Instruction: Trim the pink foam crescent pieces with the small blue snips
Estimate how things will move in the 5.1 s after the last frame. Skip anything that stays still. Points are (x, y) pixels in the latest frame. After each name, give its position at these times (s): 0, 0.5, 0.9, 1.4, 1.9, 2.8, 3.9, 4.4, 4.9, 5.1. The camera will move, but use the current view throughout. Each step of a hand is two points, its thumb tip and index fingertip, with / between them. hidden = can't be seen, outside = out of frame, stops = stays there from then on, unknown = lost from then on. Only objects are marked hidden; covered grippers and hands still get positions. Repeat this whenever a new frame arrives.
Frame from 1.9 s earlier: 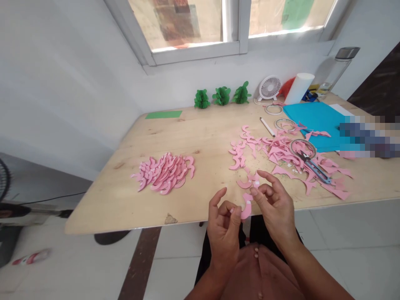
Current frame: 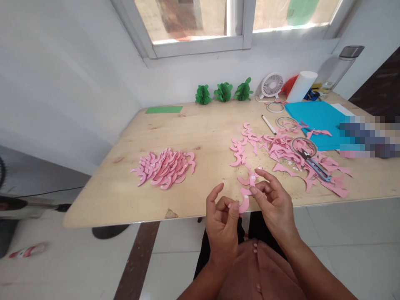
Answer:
pink wavy foam crescent piece: (246, 194) (241, 195) (247, 195) (249, 197) (247, 198) (245, 196) (253, 201) (251, 200) (243, 196) (240, 194)
left hand: (235, 201)/(222, 186) (231, 200)/(218, 186) (236, 201)/(222, 186) (236, 202)/(223, 187) (235, 204)/(221, 188) (233, 202)/(220, 187) (241, 208)/(228, 191) (239, 207)/(228, 190) (230, 203)/(219, 187) (227, 203)/(215, 187)
right hand: (253, 188)/(255, 171) (273, 191)/(273, 175) (304, 202)/(310, 186) (275, 196)/(272, 185) (265, 191)/(263, 178) (285, 209)/(287, 179) (261, 193)/(260, 179) (258, 191)/(260, 179) (262, 192)/(262, 180) (268, 195)/(261, 188)

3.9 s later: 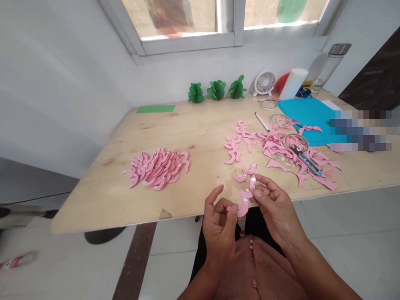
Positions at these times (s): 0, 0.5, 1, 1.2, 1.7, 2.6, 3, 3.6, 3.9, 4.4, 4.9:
pink wavy foam crescent piece: (246, 197) (244, 196) (236, 193) (233, 191) (231, 191) (241, 195) (244, 195) stops
left hand: (234, 204)/(222, 189) (232, 204)/(221, 188) (223, 201)/(212, 186) (220, 201)/(208, 185) (219, 199)/(206, 184) (227, 203)/(214, 188) (231, 204)/(220, 189) (240, 211)/(223, 190) (245, 211)/(238, 193) (242, 207)/(227, 184) (245, 203)/(230, 179)
right hand: (253, 190)/(253, 176) (250, 188)/(253, 175) (255, 188)/(255, 177) (261, 191)/(255, 184) (260, 200)/(258, 187) (254, 187)/(250, 176) (250, 190)/(252, 174) (249, 189)/(254, 173) (250, 189)/(254, 173) (249, 189)/(255, 173) (247, 192)/(253, 175)

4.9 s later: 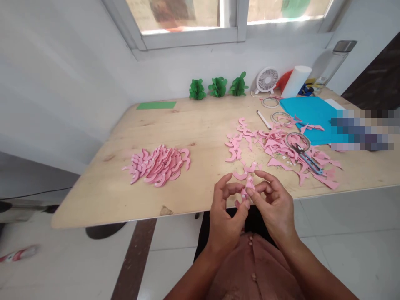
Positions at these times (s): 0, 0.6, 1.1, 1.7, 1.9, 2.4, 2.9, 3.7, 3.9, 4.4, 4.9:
pink wavy foam crescent piece: (246, 192) (248, 193) (245, 198) (244, 201) (244, 201) (239, 196) (192, 166) (197, 170) (196, 171) (195, 169) (193, 166)
left hand: (246, 200)/(231, 176) (242, 200)/(232, 179) (240, 193)/(227, 177) (247, 192)/(232, 175) (245, 193)/(231, 175) (237, 188)/(224, 173) (200, 171)/(188, 153) (200, 171)/(194, 155) (198, 175)/(193, 157) (207, 175)/(201, 156) (235, 180)/(237, 161)
right hand: (249, 189)/(254, 173) (248, 190)/(254, 175) (249, 192)/(255, 175) (250, 189)/(249, 176) (253, 187)/(249, 177) (257, 184)/(252, 176) (257, 184)/(254, 177) (259, 184)/(256, 176) (258, 185)/(256, 176) (259, 185)/(256, 176) (271, 181)/(268, 173)

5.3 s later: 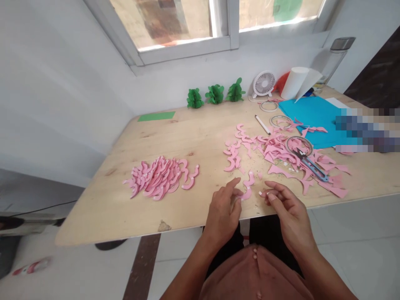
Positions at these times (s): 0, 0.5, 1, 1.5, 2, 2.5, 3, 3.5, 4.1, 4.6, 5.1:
left hand: (235, 201)/(241, 181) (236, 208)/(243, 186) (234, 209)/(238, 186) (232, 211)/(238, 189) (233, 213)/(243, 190) (235, 213)/(237, 186) (236, 214)/(237, 187) (236, 214)/(237, 188) (236, 212)/(236, 188) stops
right hand: (270, 192)/(267, 183) (264, 197)/(261, 184) (257, 205)/(251, 190) (253, 203)/(245, 187) (252, 202)/(245, 187) (251, 202)/(246, 188) (250, 206)/(245, 188) (249, 204)/(245, 188) (250, 202)/(246, 188) stops

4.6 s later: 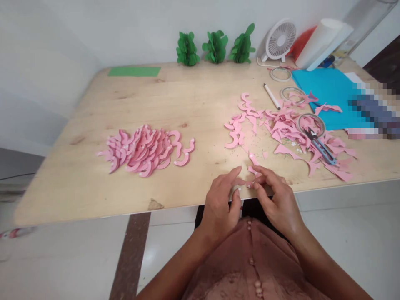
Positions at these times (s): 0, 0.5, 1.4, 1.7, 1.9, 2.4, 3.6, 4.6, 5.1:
left hand: (236, 192)/(241, 170) (237, 193)/(243, 170) (236, 193)/(244, 170) (236, 195)/(244, 170) (237, 196)/(248, 173) (240, 198)/(255, 180) (237, 197)/(248, 176) (243, 193)/(249, 167) (245, 194)/(250, 169)

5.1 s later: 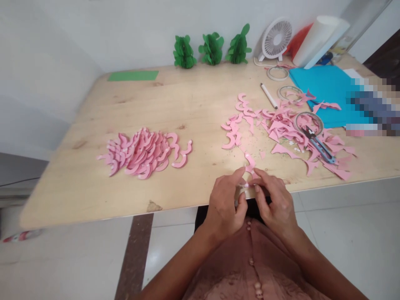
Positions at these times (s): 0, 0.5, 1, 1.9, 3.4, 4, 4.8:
right hand: (259, 188)/(253, 170) (262, 193)/(256, 176) (260, 194)/(252, 177) (259, 192)/(251, 174) (259, 192)/(248, 174) (258, 193)/(245, 177) (266, 191)/(258, 171)

